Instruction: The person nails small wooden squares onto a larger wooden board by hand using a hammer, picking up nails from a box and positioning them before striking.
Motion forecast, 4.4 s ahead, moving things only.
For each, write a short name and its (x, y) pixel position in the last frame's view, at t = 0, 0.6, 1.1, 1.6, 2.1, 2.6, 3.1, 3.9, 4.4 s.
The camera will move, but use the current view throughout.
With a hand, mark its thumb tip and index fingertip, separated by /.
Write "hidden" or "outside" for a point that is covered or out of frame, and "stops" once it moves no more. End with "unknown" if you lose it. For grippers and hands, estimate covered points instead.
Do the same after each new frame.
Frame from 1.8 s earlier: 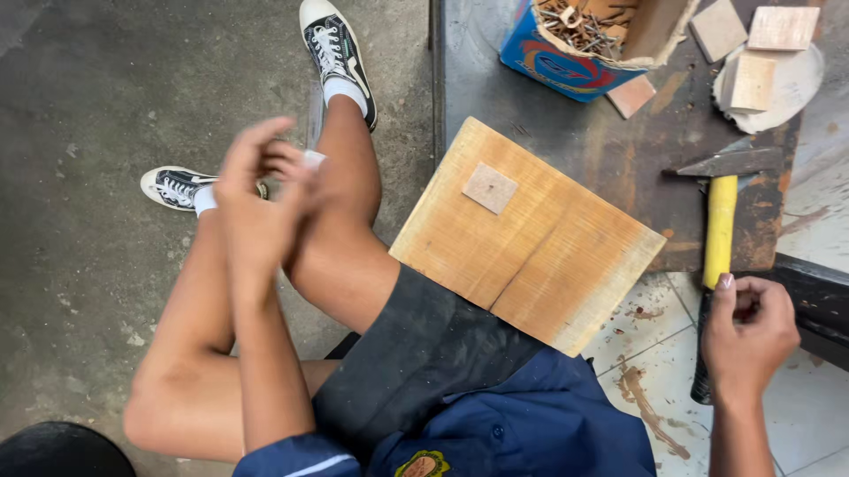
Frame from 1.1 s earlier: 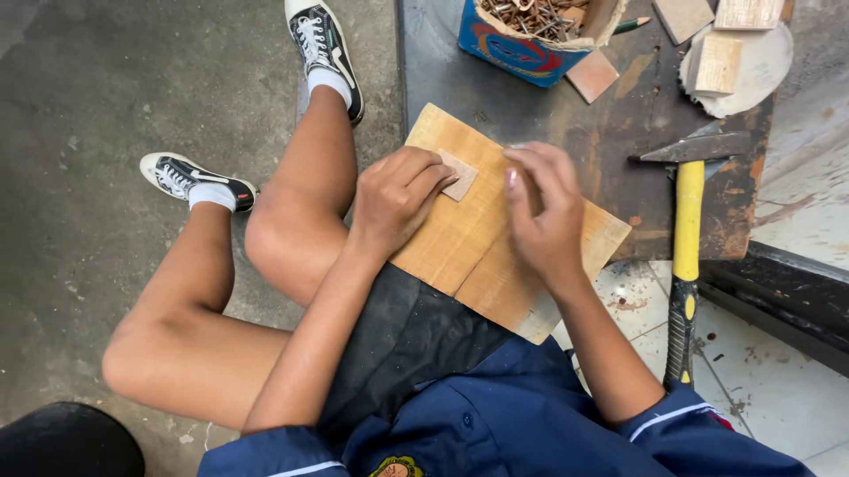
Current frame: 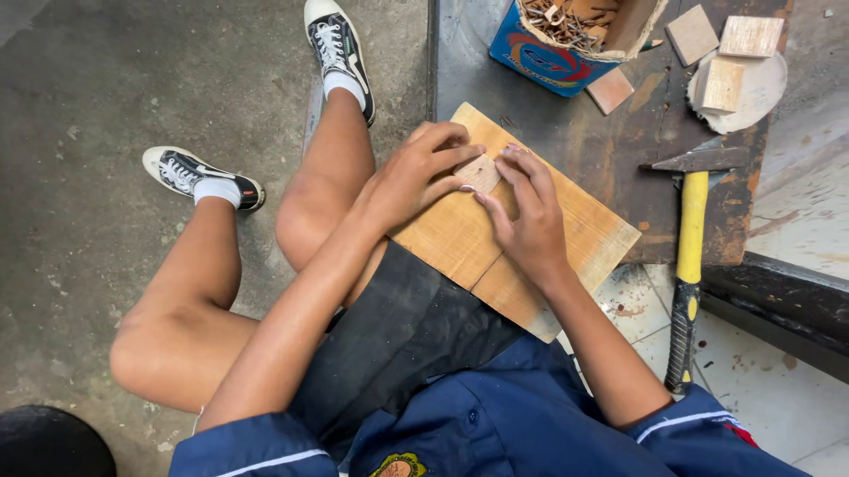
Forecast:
hammer with yellow and black handle: (690, 252) (687, 261) (689, 195) (555, 186) (519, 184) (567, 205) (539, 193) (708, 162) (726, 158)
left hand: (472, 186)/(480, 151) (488, 200)/(486, 151) (499, 197)/(465, 134) (497, 204)/(470, 141) (498, 204)/(472, 143) (499, 206)/(474, 142) (498, 200)/(472, 141) (492, 181)/(464, 149) (507, 199)/(467, 134)
right hand: (475, 191)/(496, 162) (662, 309)/(687, 271) (643, 176)/(668, 165) (653, 181)/(604, 146) (565, 176)/(544, 149) (673, 249)/(609, 201) (593, 222)/(554, 200) (722, 175)/(708, 169) (842, 161)/(817, 107)

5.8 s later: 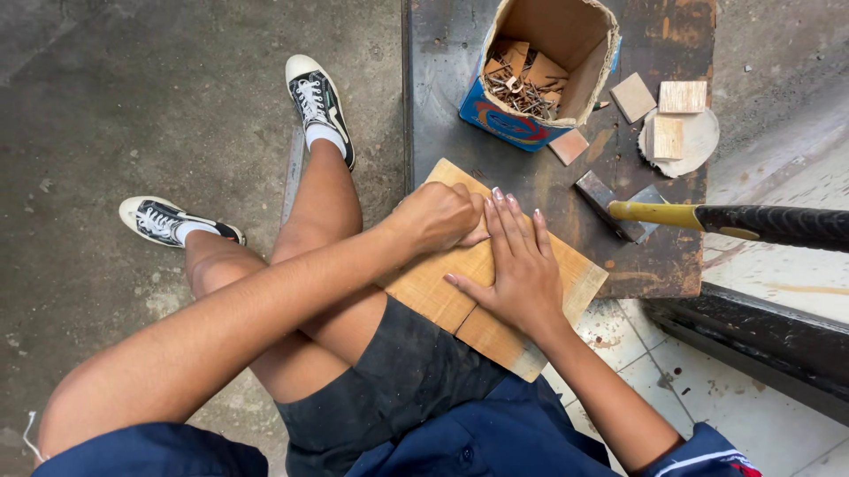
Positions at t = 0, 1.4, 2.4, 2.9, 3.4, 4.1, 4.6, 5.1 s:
small wooden square with a nail: (475, 225) (463, 214) (462, 217) (462, 218) (467, 210) stops
left hand: (486, 230)/(462, 210) (467, 240)/(453, 205) (463, 248)/(457, 199) (465, 237)/(451, 203) (472, 222)/(462, 195) (462, 213)/(459, 190) (459, 213)/(461, 190) (455, 211)/(459, 190)
right hand: (444, 277)/(489, 203) (469, 246)/(474, 198) (467, 239)/(470, 197) (465, 238)/(468, 202) (468, 224)/(467, 200) (471, 214)/(464, 199) (476, 215)/(469, 199) (481, 212)/(468, 197)

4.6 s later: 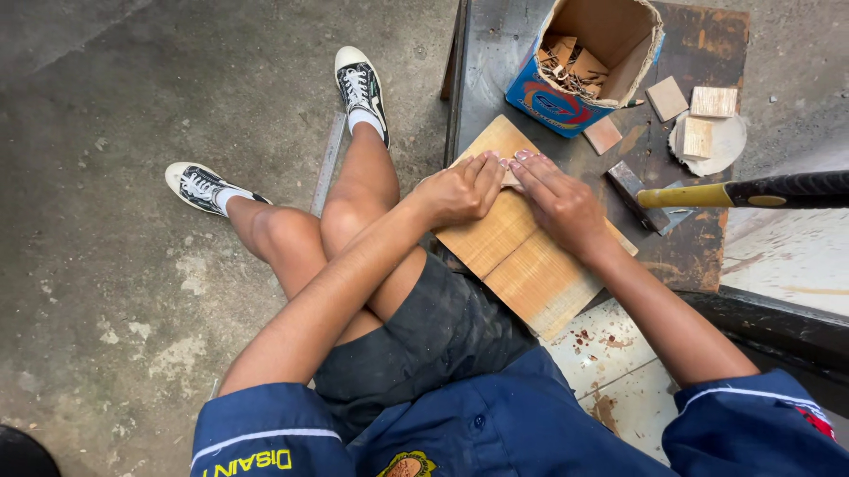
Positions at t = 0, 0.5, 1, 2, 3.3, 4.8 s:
left hand: (497, 186)/(501, 165) (493, 184)/(499, 165) (498, 176)/(502, 159) (495, 167)/(504, 156) (507, 186)/(507, 162) (498, 174)/(506, 150)
right hand: (516, 184)/(511, 168) (521, 182)/(511, 166) (515, 178)/(506, 166) (515, 174)/(510, 162) (511, 183)/(510, 168) (498, 185)/(513, 157)

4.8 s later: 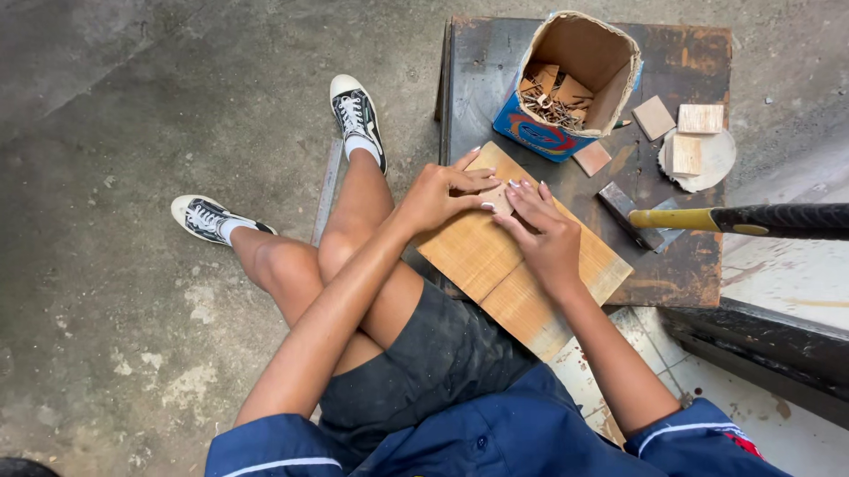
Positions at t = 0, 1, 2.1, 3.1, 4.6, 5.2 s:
hammer with yellow and black handle: (692, 219) (692, 219) (692, 219) (692, 219) (730, 298) (692, 319)
large wooden board: (519, 252) (518, 251) (549, 267) (550, 258) (546, 278) (549, 279)
small wooden square with a nail: (497, 199) (490, 197) (500, 242) stops
left hand: (491, 206)/(498, 182) (488, 209)/(497, 162) (498, 274)/(471, 234) (492, 255)/(486, 235) (516, 315)/(489, 221) (518, 312)/(469, 222)
right hand: (492, 217)/(505, 190) (488, 219)/(506, 193) (506, 256)/(502, 238) (508, 253)/(520, 233) (785, 331)/(769, 331) (666, 347)/(664, 315)

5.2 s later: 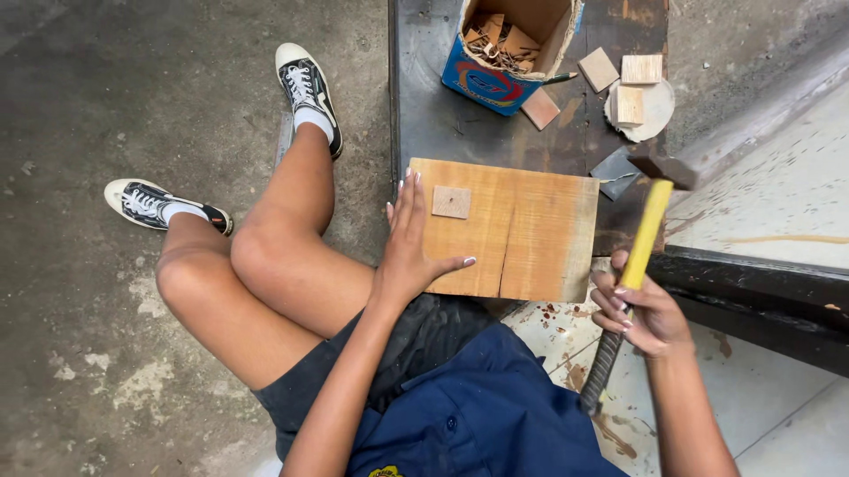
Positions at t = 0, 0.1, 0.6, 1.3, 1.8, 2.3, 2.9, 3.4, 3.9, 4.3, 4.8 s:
hammer with yellow and black handle: (638, 262) (655, 263) (568, 299) (567, 266) (559, 271) (548, 275) (546, 272) (525, 268) stops
large wooden board: (501, 231) (500, 230) (502, 223) (504, 204) (503, 205) (507, 215) stops
left hand: (474, 267)/(420, 179) (474, 261)/(413, 181) (462, 229)/(446, 187) (454, 205)/(442, 176) (452, 211)/(431, 165) (453, 208)/(456, 190) (451, 211)/(456, 194) (451, 215)/(440, 181) stops
right hand: (614, 289)/(612, 259) (621, 292)/(619, 275) (557, 303)/(548, 280) (559, 254)/(542, 262) (550, 257)/(534, 263) (538, 276)/(526, 261) (535, 273)/(522, 259) (518, 275)/(507, 257) (518, 270)/(504, 248) (519, 274)/(505, 256) (519, 274)/(510, 252)

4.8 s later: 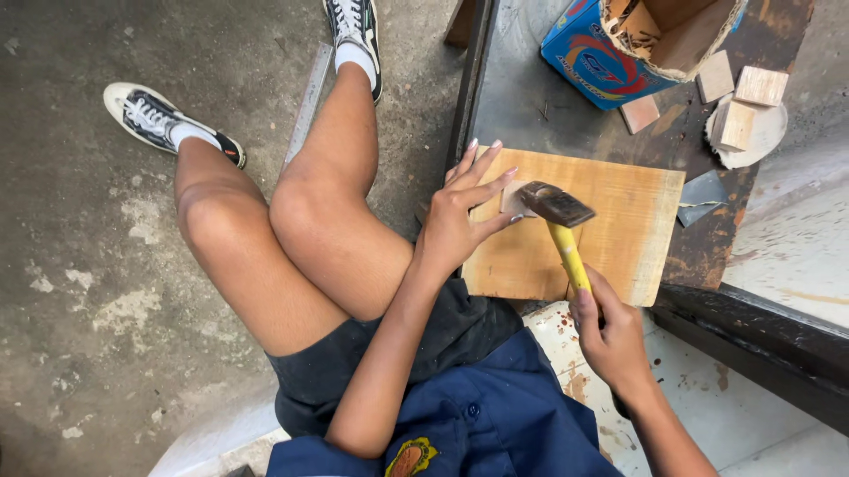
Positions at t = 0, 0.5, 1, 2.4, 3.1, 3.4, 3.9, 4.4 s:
hammer with yellow and black handle: (577, 274) (580, 274) (580, 274) (613, 302) (586, 275) (575, 278) (600, 267) (601, 262)
right hand: (583, 291)/(572, 263) (586, 291)/(572, 265) (587, 294)/(574, 266) (618, 311)/(591, 283) (595, 290)/(574, 268) (582, 294)/(567, 275) (611, 280)/(584, 266) (613, 254)/(580, 248)

